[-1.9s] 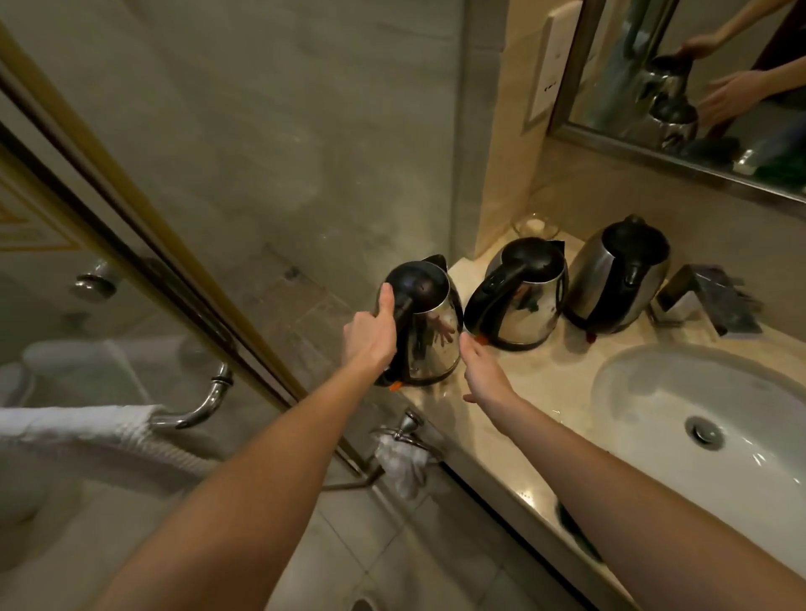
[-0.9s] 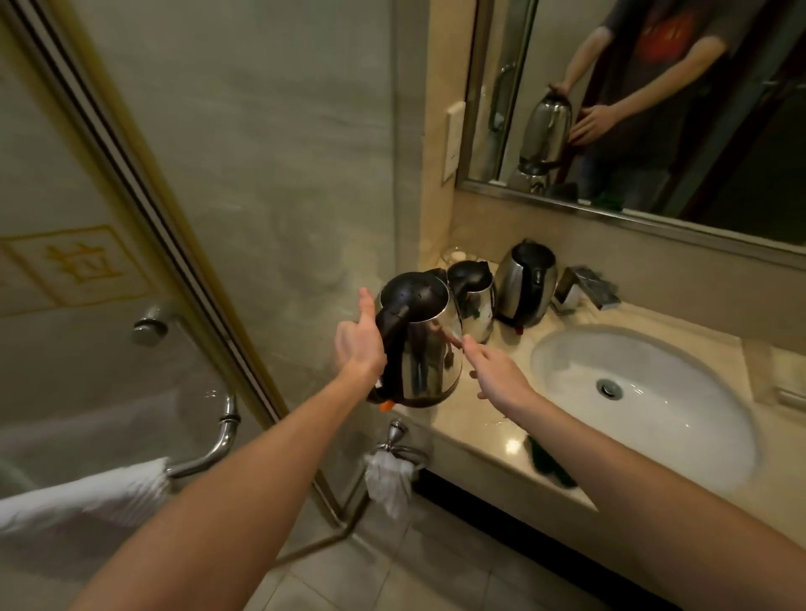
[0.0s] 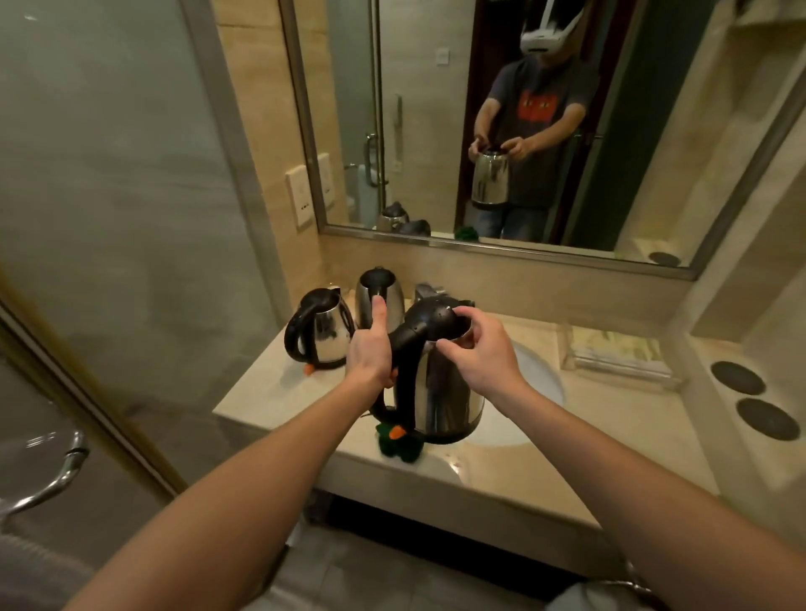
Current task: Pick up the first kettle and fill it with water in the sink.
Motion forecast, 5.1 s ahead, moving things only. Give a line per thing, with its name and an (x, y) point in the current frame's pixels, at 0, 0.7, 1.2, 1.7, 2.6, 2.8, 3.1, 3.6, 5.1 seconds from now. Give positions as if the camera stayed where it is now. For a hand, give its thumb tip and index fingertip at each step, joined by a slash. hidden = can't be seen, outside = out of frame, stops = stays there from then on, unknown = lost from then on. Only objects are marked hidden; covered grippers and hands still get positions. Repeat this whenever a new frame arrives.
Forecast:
shiny steel kettle with black handle: (436, 374) (449, 336) (432, 319) (442, 329) (459, 356) (453, 353) (447, 345) (446, 345) (443, 352)
left hand: (380, 292)/(402, 349) (445, 310)/(431, 319) (435, 296)/(424, 303) (443, 304)/(432, 315) (445, 338)/(437, 352) (440, 337)/(433, 346) (434, 334)/(427, 344) (433, 332)/(425, 344) (427, 333)/(414, 335)
right hand: (433, 339)/(449, 308) (470, 326)/(459, 270) (439, 293)/(420, 255) (501, 276)/(502, 276) (471, 305)/(462, 318) (460, 300)/(453, 310) (446, 288)/(442, 296) (451, 286)/(446, 295) (457, 310)/(455, 318)

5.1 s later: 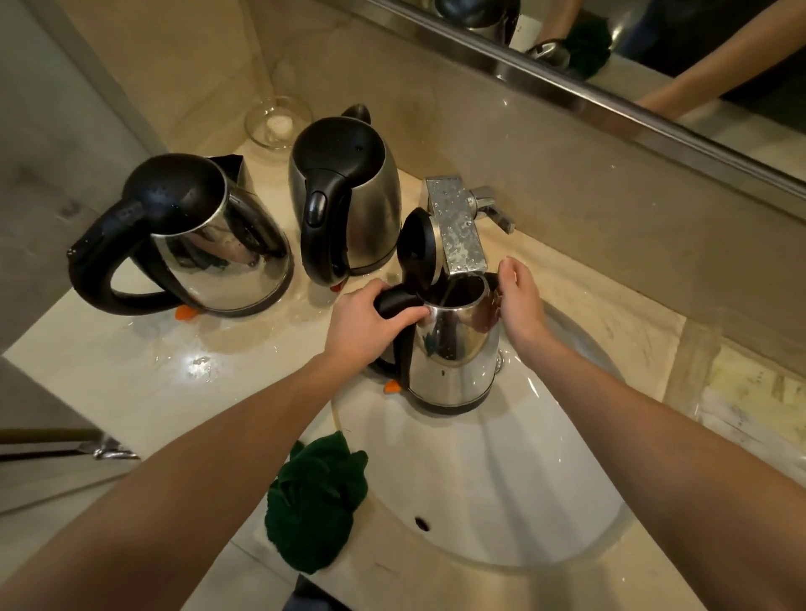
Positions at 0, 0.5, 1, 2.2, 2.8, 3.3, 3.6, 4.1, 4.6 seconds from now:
left hand: (424, 306)/(400, 293) (413, 320)/(393, 301) (411, 308)/(388, 292) (411, 306)/(390, 295) (411, 307)/(391, 295) (410, 309)/(391, 296) (411, 308)/(392, 296) (414, 307)/(390, 296) (407, 307)/(387, 294)
right hand: (506, 257)/(497, 261) (524, 254)/(520, 260) (511, 263)/(512, 255) (503, 277)/(515, 253) (504, 275)/(514, 250) (506, 272)/(514, 244) stops

